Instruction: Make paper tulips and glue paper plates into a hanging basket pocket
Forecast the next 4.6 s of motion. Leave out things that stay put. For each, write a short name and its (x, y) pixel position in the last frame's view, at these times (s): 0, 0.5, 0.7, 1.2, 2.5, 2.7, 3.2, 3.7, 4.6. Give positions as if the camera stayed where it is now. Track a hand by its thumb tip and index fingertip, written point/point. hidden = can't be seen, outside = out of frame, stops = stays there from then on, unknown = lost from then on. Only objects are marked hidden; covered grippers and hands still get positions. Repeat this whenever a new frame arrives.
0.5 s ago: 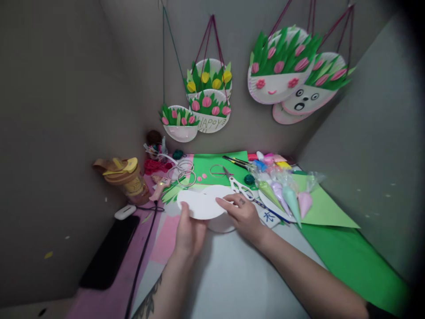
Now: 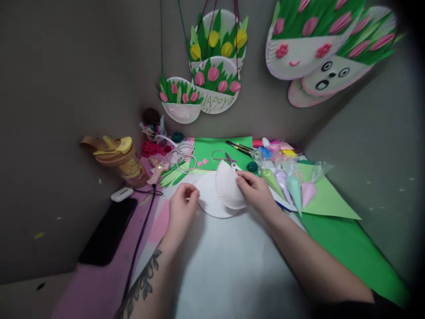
half paper plate: (228, 187) (217, 202) (218, 203) (212, 190) (216, 190) (216, 189) (216, 188) (216, 188) (219, 184)
whole white paper plate: (214, 195) (214, 195) (218, 191) (214, 173) (216, 178) stops
left hand: (201, 193)/(199, 193) (195, 199)/(197, 195) (202, 197)/(200, 194) (190, 187)/(190, 190) (189, 190)/(192, 190) (189, 190)/(192, 190) (190, 190)/(192, 188) (189, 190)/(192, 189) (185, 187)/(190, 185)
right hand: (233, 181)/(228, 180) (218, 189)/(218, 192) (218, 188)/(218, 191) (238, 176)/(233, 173) (240, 184)/(236, 189) (240, 182)/(237, 185) (240, 182)/(236, 182) (240, 182)/(236, 183) (247, 180)/(242, 179)

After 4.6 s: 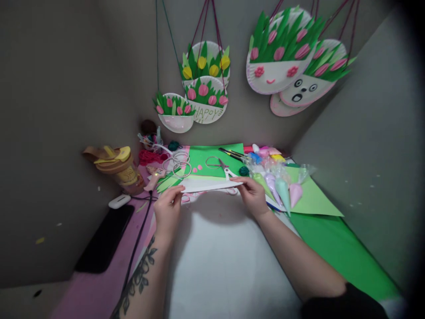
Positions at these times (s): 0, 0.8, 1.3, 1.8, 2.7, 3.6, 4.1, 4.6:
half paper plate: (211, 187) (208, 195) (213, 210) (223, 227) (226, 252) stops
whole white paper plate: (211, 183) (208, 179) (212, 194) (212, 198) stops
pink hot glue gun: (153, 180) (153, 180) (153, 180) (153, 180) (170, 175) (246, 196) (242, 196) (251, 203)
left hand: (180, 192)/(185, 190) (186, 190)/(186, 195) (194, 201)/(192, 205) (181, 197)/(183, 202) (169, 187)/(167, 188) (194, 199)/(191, 186) (191, 198)/(189, 190) (191, 198)/(190, 200)
right hand: (237, 182)/(232, 183) (230, 183)/(233, 186) (219, 197)/(215, 193) (222, 210)/(229, 216) (212, 218)/(206, 220) (238, 207)/(232, 212) (234, 208)/(230, 212) (244, 208)/(238, 205)

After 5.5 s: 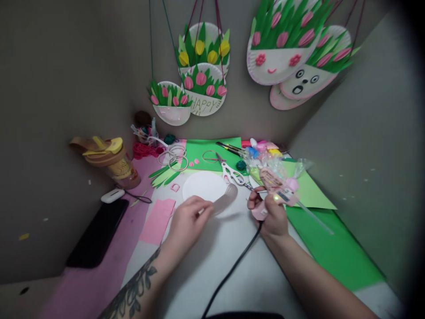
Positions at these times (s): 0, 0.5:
half paper plate: (221, 202) (221, 223)
pink hot glue gun: (277, 190) (258, 197)
left hand: (213, 213)/(215, 215) (200, 211)/(213, 212)
right hand: (265, 194)/(257, 190) (248, 209)/(240, 203)

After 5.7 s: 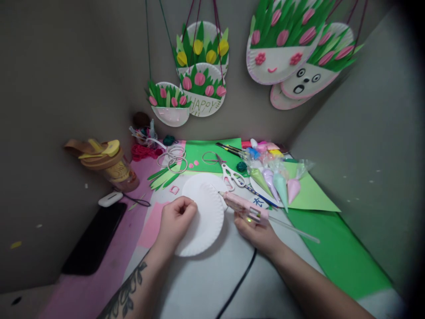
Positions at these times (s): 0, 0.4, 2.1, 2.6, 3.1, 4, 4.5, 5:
half paper plate: (203, 220) (202, 220) (202, 219) (201, 219) (201, 218) (199, 216) (198, 215) (196, 214)
left hand: (193, 206)/(193, 213) (191, 205)/(192, 211) (190, 205)/(191, 211) (190, 205)/(190, 212) (189, 204)/(189, 211) (186, 203)/(187, 209) (184, 203)/(186, 208) (183, 202)/(183, 207)

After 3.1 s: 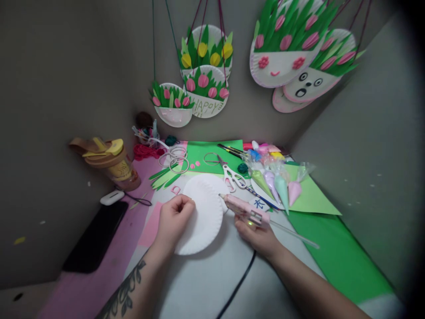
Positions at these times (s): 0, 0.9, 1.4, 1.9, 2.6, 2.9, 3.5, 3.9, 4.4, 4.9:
half paper plate: (203, 218) (201, 216) (199, 215) (197, 214) (195, 212) (195, 213) (193, 210) stops
pink hot glue gun: (247, 211) (247, 213) (246, 213) (246, 215) (244, 217) (243, 217) (241, 220) stops
left hand: (191, 204)/(191, 211) (188, 203)/(189, 208) (186, 203)/(187, 208) (185, 201)/(185, 207) (183, 201)/(183, 206) (182, 200)/(182, 206) (181, 198)/(182, 204) stops

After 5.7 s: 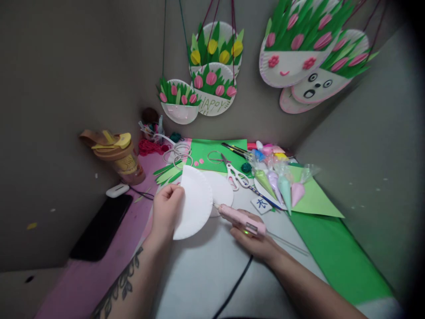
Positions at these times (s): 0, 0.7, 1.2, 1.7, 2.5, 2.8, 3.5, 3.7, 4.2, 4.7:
pink hot glue gun: (242, 220) (241, 223) (238, 226) (236, 230) (235, 230) (235, 230) (234, 233) (233, 233) stops
right hand: (231, 229)/(221, 211) (229, 232)/(220, 218) (227, 236)/(219, 228) (225, 237)/(213, 222) (226, 238)/(219, 234) (225, 238)/(213, 224) (224, 240)/(211, 225) (222, 240)/(209, 227) (221, 240)/(210, 231) (220, 240)/(211, 233)

